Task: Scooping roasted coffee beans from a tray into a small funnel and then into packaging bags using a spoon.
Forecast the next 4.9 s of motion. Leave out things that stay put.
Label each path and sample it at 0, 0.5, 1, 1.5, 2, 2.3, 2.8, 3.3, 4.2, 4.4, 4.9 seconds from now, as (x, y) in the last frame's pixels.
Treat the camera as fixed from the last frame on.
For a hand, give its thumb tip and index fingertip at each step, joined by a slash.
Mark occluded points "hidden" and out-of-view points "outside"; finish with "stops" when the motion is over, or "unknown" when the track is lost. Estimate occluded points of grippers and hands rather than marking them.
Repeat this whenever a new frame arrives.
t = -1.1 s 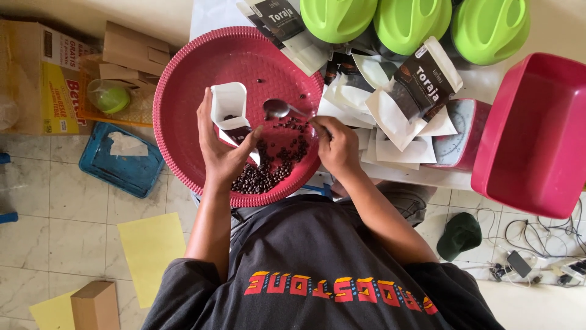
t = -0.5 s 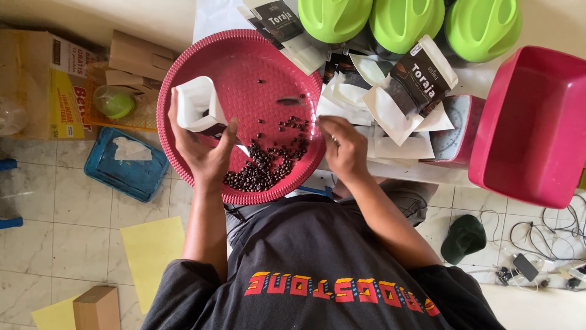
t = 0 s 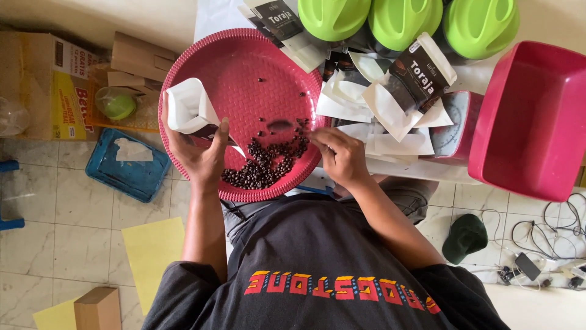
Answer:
open coffee pouch with white lining: (194, 114) (189, 118) (205, 110) (197, 114) (201, 112) (201, 112) (216, 112) (232, 103) (219, 98) (215, 99) (195, 109)
metal spoon: (297, 129) (310, 100) (310, 113) (300, 121) (299, 115) (300, 108) (292, 111) (291, 106) (318, 110) (323, 131) (284, 165)
left hand: (231, 120)/(164, 94) (222, 122)/(154, 96) (235, 118)/(170, 88) (234, 122)/(169, 93) (232, 121)/(168, 90) (232, 120)/(169, 91) (244, 121)/(189, 91) (259, 112)/(209, 81) (246, 109)/(192, 78) (247, 111)/(190, 79) (229, 122)/(182, 100)
right hand: (316, 138)/(310, 140) (320, 119)/(318, 120) (329, 123)/(323, 125) (316, 125)/(310, 127) (313, 121)/(309, 122) (314, 118)/(309, 118) (308, 120)/(305, 121) (310, 115)/(307, 116) (333, 118)/(329, 119) (337, 136)/(336, 136) (292, 156)/(297, 169)

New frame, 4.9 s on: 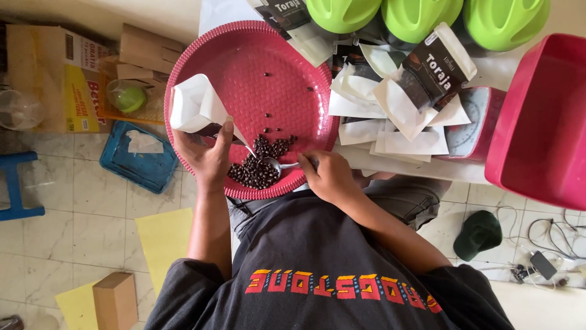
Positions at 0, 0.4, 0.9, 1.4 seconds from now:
open coffee pouch with white lining: (198, 110) (178, 122) (213, 124) (233, 130)
metal spoon: (289, 165) (283, 159) (332, 132) (344, 124)
left hand: (232, 122)/(184, 101) (209, 126)/(174, 120) (243, 135)/(193, 103) (260, 143)/(208, 103)
right hand: (298, 155)/(303, 168) (301, 144)/(296, 152) (361, 117)/(351, 127) (383, 110)/(371, 120)

